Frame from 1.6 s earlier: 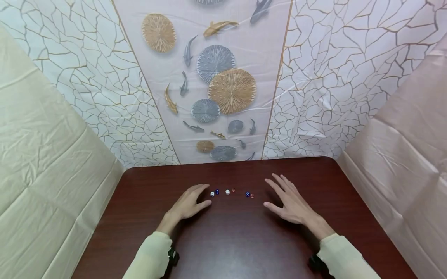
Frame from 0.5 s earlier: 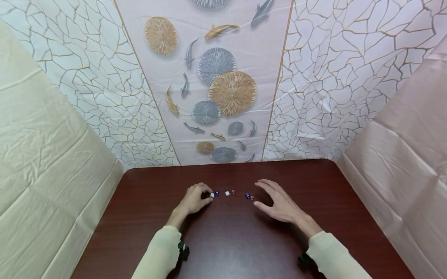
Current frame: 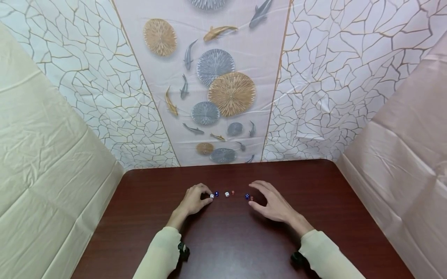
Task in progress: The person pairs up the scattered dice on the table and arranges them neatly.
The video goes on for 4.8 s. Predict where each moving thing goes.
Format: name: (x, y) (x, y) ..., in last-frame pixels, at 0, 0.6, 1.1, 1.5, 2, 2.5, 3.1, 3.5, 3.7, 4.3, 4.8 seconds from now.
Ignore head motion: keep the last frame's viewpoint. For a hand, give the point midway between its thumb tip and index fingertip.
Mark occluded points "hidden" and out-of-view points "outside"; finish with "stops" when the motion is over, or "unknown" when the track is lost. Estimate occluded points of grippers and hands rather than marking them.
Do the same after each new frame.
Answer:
white die: (212, 196) (211, 196) (212, 201) (216, 209) (222, 216) (229, 219) stops
left hand: (217, 196) (216, 197) (217, 202) (221, 209) (227, 216) (234, 218) stops
right hand: (253, 193) (250, 193) (247, 191) (245, 190) (241, 189) (238, 190) (232, 193) stops

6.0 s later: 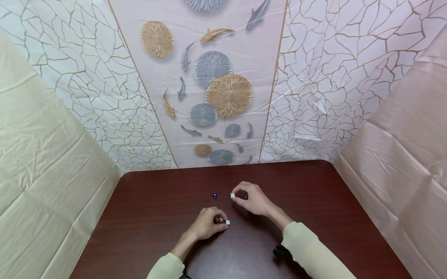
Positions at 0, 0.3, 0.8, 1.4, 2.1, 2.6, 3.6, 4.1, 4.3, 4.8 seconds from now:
white die: (233, 195) (235, 202) (235, 215) (233, 221) stops
left hand: (232, 223) (232, 223) (232, 223) (232, 223) (232, 223) (232, 223) (232, 223) (231, 218) (228, 213) (219, 201)
right hand: (236, 196) (238, 203) (238, 215) (237, 221) stops

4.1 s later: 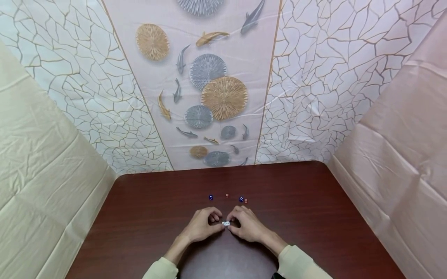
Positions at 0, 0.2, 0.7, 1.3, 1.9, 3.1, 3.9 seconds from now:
left hand: (227, 220) (224, 214) (215, 203) (214, 197) (215, 197) (214, 199) (215, 204)

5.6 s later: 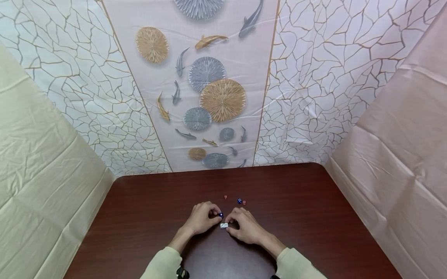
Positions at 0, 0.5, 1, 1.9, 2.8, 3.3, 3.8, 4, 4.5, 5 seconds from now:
right hand: (231, 226) (231, 225) (237, 216) (246, 196) (243, 199) (243, 200) (243, 200) (243, 200) (240, 200) (236, 202)

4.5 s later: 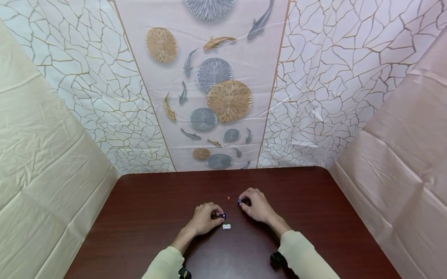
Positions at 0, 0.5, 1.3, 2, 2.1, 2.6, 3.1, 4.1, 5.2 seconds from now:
blue die: (240, 201) (236, 205) (230, 213) stops
left hand: (228, 217) (227, 217) (228, 216) (228, 216) (228, 216) (228, 217) (229, 217) (227, 212) (231, 197)
right hand: (243, 201) (240, 204) (234, 213) stops

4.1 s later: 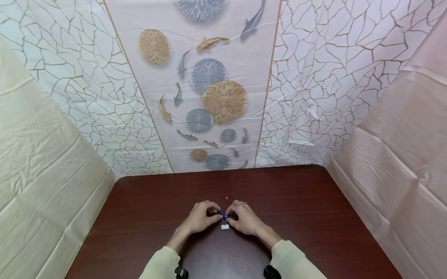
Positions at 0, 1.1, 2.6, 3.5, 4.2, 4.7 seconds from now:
small red die: (226, 198) (226, 198) (226, 198) (222, 201) (219, 206) (220, 207)
left hand: (225, 212) (229, 197) (231, 198) (226, 201) (224, 206) (225, 208)

